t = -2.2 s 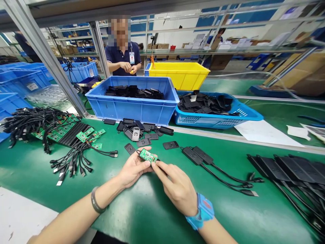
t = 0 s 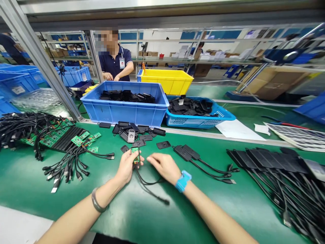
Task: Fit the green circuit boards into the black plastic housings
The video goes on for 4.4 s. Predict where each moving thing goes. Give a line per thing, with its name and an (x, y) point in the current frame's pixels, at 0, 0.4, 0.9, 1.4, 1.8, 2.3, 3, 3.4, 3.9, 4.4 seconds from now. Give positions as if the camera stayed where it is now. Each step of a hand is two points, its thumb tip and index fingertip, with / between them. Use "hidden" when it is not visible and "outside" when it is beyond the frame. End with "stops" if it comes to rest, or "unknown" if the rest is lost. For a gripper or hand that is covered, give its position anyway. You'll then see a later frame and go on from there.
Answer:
green circuit board with black cables: (136, 156) (141, 156) (145, 158) (147, 161) (148, 162) (150, 157) (179, 152) stops
black plastic housing base: (136, 157) (140, 157) (144, 160) (147, 162) (148, 164) (149, 158) (179, 153) stops
black plastic housing cover: (164, 144) (159, 145) (150, 158) (148, 160) (149, 162) (151, 156) (179, 151) stops
green circuit board with black cables: (91, 140) (91, 140) (91, 140) (91, 140) (91, 140) (91, 140) (82, 135) (83, 135) (146, 139) (156, 147)
left hand: (140, 150)/(140, 152) (148, 166)/(145, 153) (154, 172)/(152, 158) (155, 171)/(154, 162) (151, 171)/(153, 153) (156, 178)/(151, 150) (81, 138)/(83, 136) (83, 142)/(82, 138) (125, 144)/(126, 137) (121, 141)/(120, 141)
right hand: (147, 157)/(150, 162) (157, 146)/(161, 144) (154, 156)/(154, 149) (153, 157)/(153, 151) (153, 156)/(150, 159) (149, 162)/(149, 146) (157, 160)/(154, 155) (153, 163)/(149, 160) (157, 151)/(145, 147) (161, 156)/(158, 156)

